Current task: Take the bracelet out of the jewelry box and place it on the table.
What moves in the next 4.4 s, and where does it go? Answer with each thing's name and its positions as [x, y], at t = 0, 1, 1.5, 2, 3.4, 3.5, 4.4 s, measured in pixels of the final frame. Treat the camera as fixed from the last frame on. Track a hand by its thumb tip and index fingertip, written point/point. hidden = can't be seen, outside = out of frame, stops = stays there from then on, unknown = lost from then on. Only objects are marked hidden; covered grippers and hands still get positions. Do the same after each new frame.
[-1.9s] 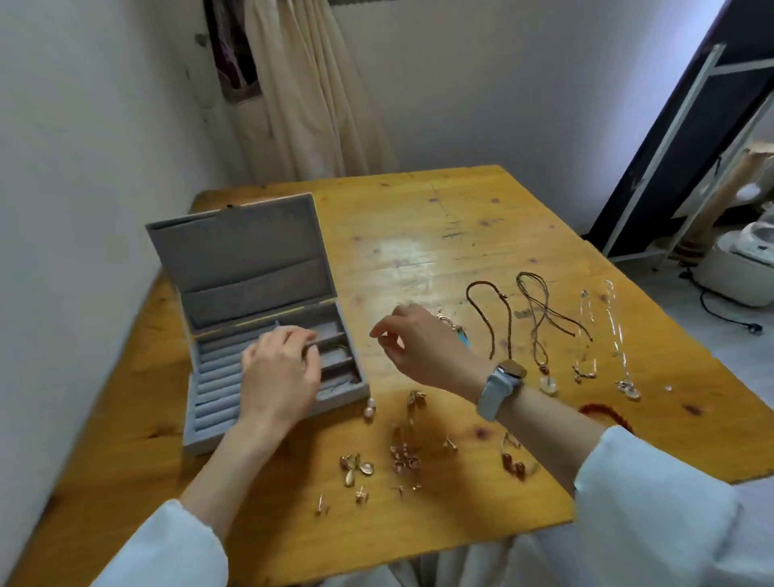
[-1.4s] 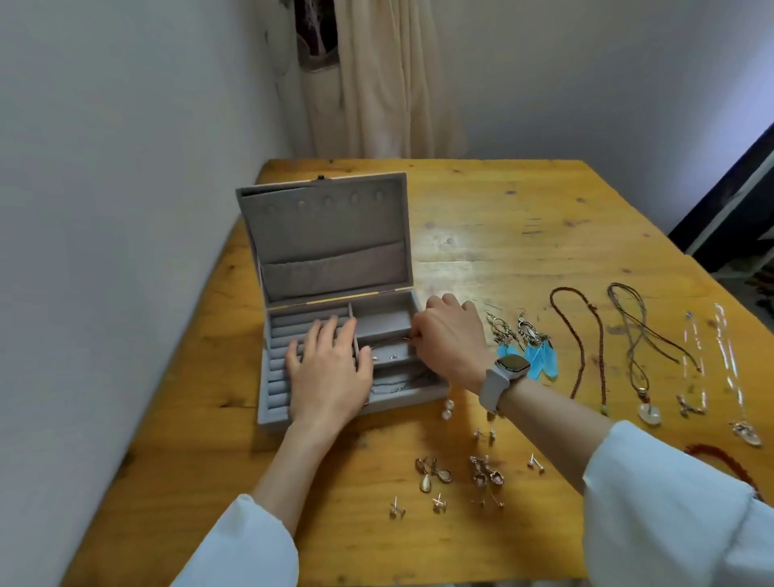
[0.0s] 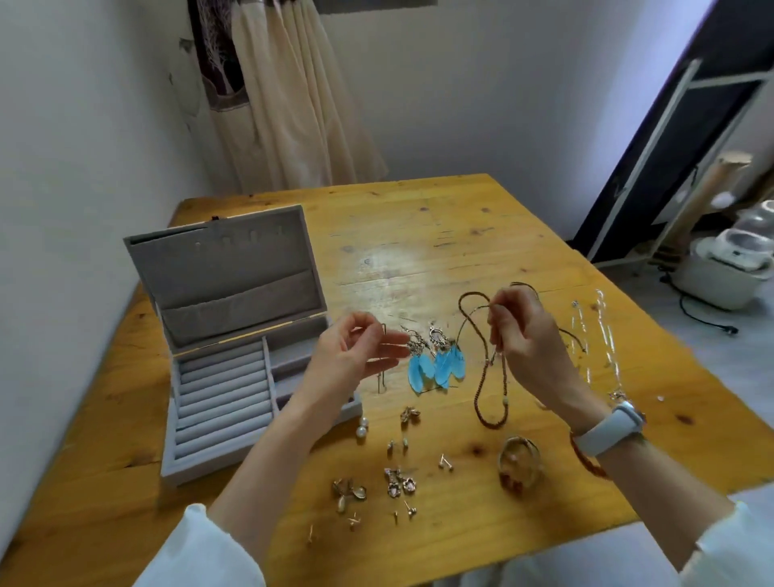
thin cord bracelet with silver charm: [466, 324] [631, 374] [639, 375] [671, 369] [716, 426] [717, 425] [706, 419]
left hand: [380, 323]/[390, 328] [609, 343]/[615, 351] [623, 348]/[629, 362] [628, 354]/[641, 364] [692, 425]/[681, 415] [690, 422]/[682, 410] [327, 346]/[310, 317]
right hand: [494, 306]/[489, 310] [602, 383]/[596, 349] [610, 381]/[613, 359] [673, 381]/[667, 377] [729, 448]/[713, 442] [726, 444]/[711, 440] [404, 315]/[406, 304]

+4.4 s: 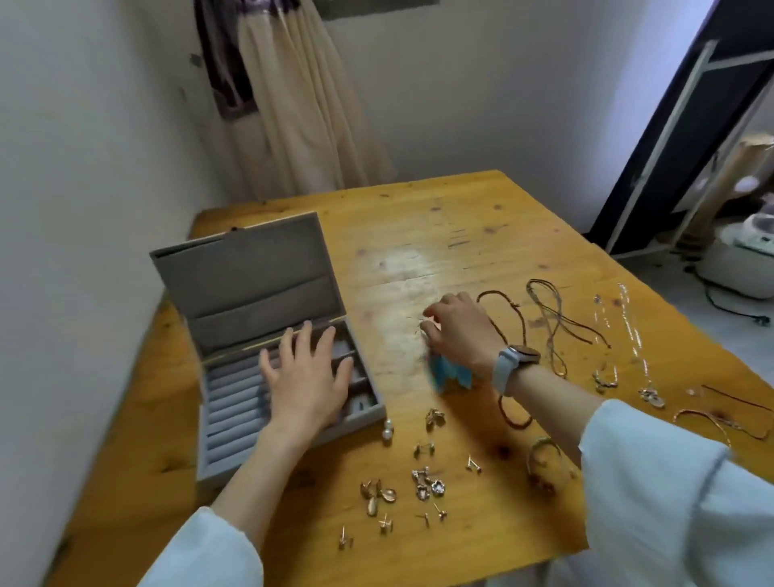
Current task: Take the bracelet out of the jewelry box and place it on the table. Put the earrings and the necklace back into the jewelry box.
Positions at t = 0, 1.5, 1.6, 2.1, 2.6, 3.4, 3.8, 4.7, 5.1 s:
blue feather earring: [437, 363] [236, 285] [243, 290] [215, 296] [211, 302] [219, 311] [213, 300] stops
blue feather earring: [461, 374] [461, 374] [461, 374] [461, 374] [461, 374] [461, 374] [461, 374] [469, 357] [380, 297]
left hand: [348, 350]/[330, 321] [236, 348]/[228, 324] [236, 352]/[228, 325] [233, 347]/[233, 318] [233, 353]/[233, 321] [228, 353]/[230, 322] [229, 353]/[228, 319] [377, 341]/[361, 307] [334, 329]/[328, 314]
right hand: [424, 317]/[424, 306] [233, 242]/[220, 241] [239, 257]/[225, 256] [202, 251]/[195, 246] [208, 269]/[201, 261] [207, 291]/[204, 284] [289, 291]/[273, 287] [445, 318]/[449, 313] [388, 269]/[385, 268]

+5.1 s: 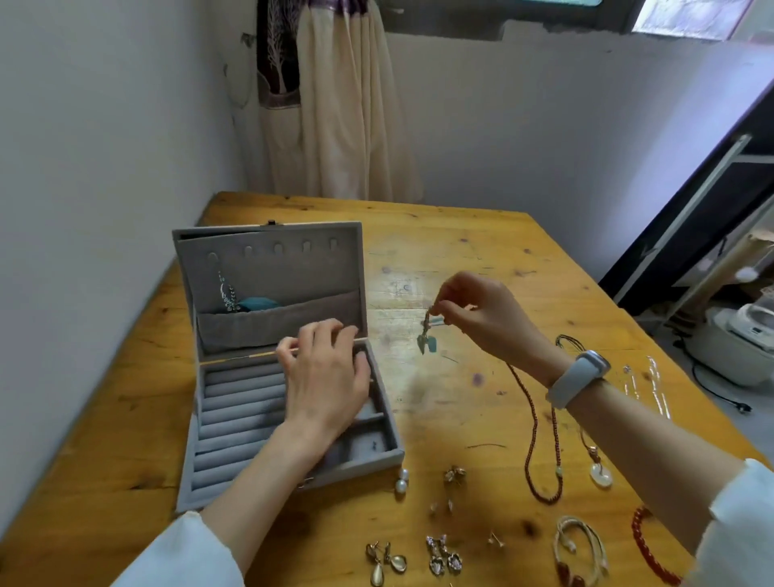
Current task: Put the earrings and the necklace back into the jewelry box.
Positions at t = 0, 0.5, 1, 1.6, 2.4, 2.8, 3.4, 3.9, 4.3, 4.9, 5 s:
blue feather earring: [428, 333] [289, 285] [257, 271] [242, 293] [226, 300] [243, 303] [236, 302] stops
brown beaded necklace: [542, 438] [542, 438] [542, 438] [542, 438] [542, 438] [542, 438] [542, 438] [542, 438] [562, 411] [557, 272] [488, 289]
left hand: [358, 352]/[351, 333] [276, 345]/[264, 305] [250, 340]/[253, 323] [252, 349]/[255, 320] [252, 356]/[260, 316] [246, 356]/[249, 316] [280, 343]/[280, 312] [483, 379]/[464, 344] [483, 384]/[463, 346] [476, 341]/[491, 348] [406, 330]/[425, 341]
right hand: [433, 300]/[432, 299] [307, 228]/[305, 228] [277, 212]/[276, 211] [247, 246]/[237, 246] [245, 265]/[226, 242] [273, 301]/[247, 287] [351, 324]/[330, 315] [533, 341]/[528, 325] [522, 321]/[518, 325] [537, 214]/[528, 201] [520, 240]/[507, 223]

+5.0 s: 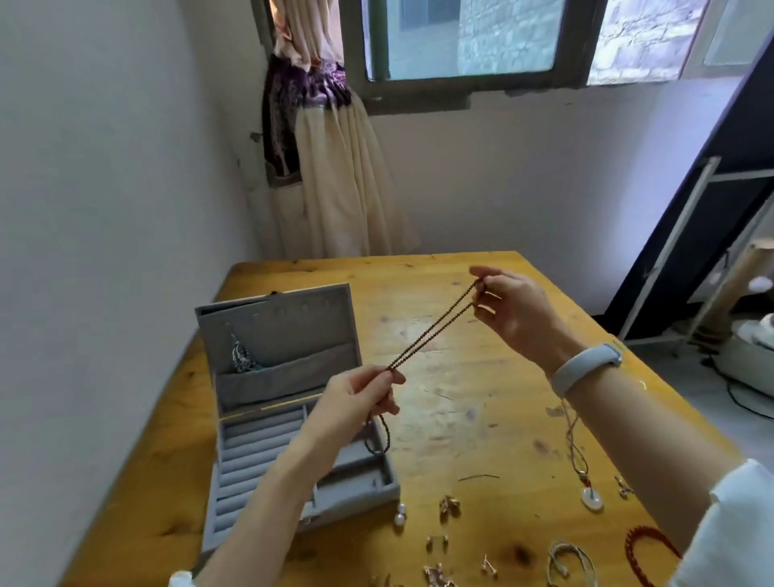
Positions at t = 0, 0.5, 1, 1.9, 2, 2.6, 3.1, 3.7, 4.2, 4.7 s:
brown beaded necklace: [426, 336] [302, 315] [288, 318] [248, 332] [251, 333] [258, 334] [262, 342] [261, 335] stops
cord necklace with white pendant: [576, 444] [576, 444] [576, 444] [576, 444] [576, 444] [576, 444] [576, 444] [576, 444] [571, 428] [586, 409]
left hand: [386, 374]/[404, 382] [276, 312]/[278, 305] [275, 344]/[260, 324] [248, 326]/[225, 295] [251, 326]/[225, 296] [247, 331]/[221, 293] [238, 345]/[219, 303] [325, 344]/[320, 307] [508, 408]/[486, 374] [506, 414]/[488, 376]
right hand: [480, 286]/[465, 274] [367, 289]/[349, 282] [289, 274]/[277, 272] [255, 304]/[258, 303] [260, 305]/[264, 304] [288, 364]/[270, 353] [300, 364]/[284, 346] [408, 367]/[389, 356] [556, 368]/[551, 353] [543, 333]/[540, 337]

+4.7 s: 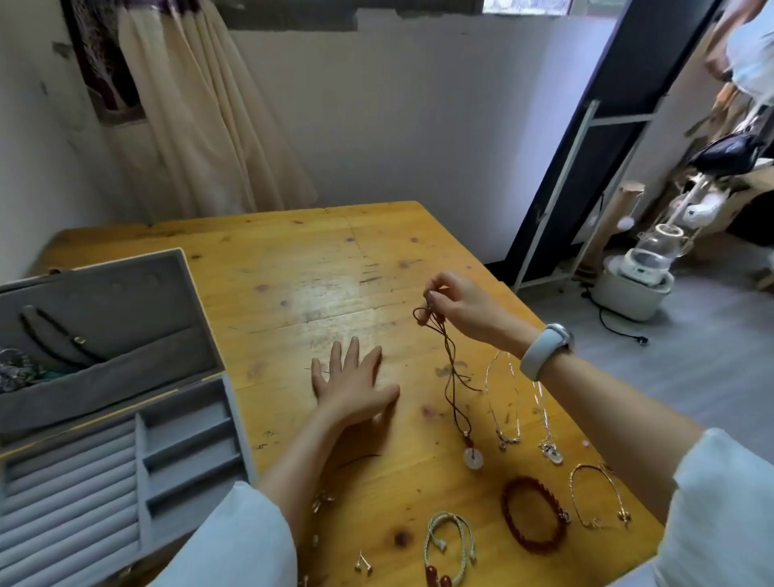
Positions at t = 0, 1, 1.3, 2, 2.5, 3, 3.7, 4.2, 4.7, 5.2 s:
cord necklace with white pendant: [455, 381] [35, 233] [81, 262] [107, 311] [71, 316] [78, 311] [67, 312] [66, 305] [80, 310] [96, 317]
left hand: [397, 381]/[379, 341] [85, 288]/[94, 294] [125, 338]/[105, 314] [139, 363]/[140, 348] [103, 325]/[77, 289] [97, 314]/[95, 304] [81, 309]/[63, 299] [42, 297]/[32, 299] [61, 314]/[45, 318] [77, 344]/[84, 319]
right hand: [427, 291]/[422, 296] [68, 139]/[52, 134] [108, 187]/[93, 189] [140, 273]/[136, 276] [111, 305]/[103, 302] [108, 304]/[97, 300] [112, 310]/[101, 306] [96, 282]/[101, 285] [113, 300]/[121, 307] [139, 327]/[130, 323]

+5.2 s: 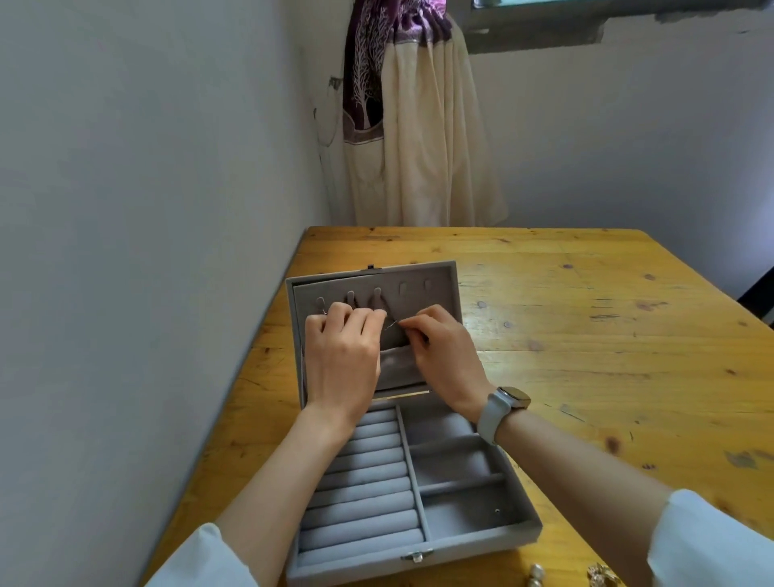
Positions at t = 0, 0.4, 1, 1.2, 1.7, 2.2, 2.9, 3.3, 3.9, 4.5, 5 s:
silver chain pendant necklace: hidden hidden hidden hidden outside outside outside outside outside [536, 454] [518, 443]
left hand: [364, 333]/[375, 312] [364, 354]/[381, 326] [359, 383]/[381, 345] [360, 391]/[371, 365] [385, 380]/[394, 347] [730, 462]/[707, 417] [760, 471]/[722, 423] [759, 471]/[725, 423] [763, 397]/[728, 350] [463, 418]/[470, 429] [490, 371]/[492, 392]
right hand: [409, 328]/[399, 321] [413, 353]/[389, 343] [441, 356]/[418, 337] [440, 365]/[415, 341] [484, 369]/[452, 349] outside outside outside [745, 200]/[738, 199] [561, 375]/[536, 369] [475, 441]/[465, 428]

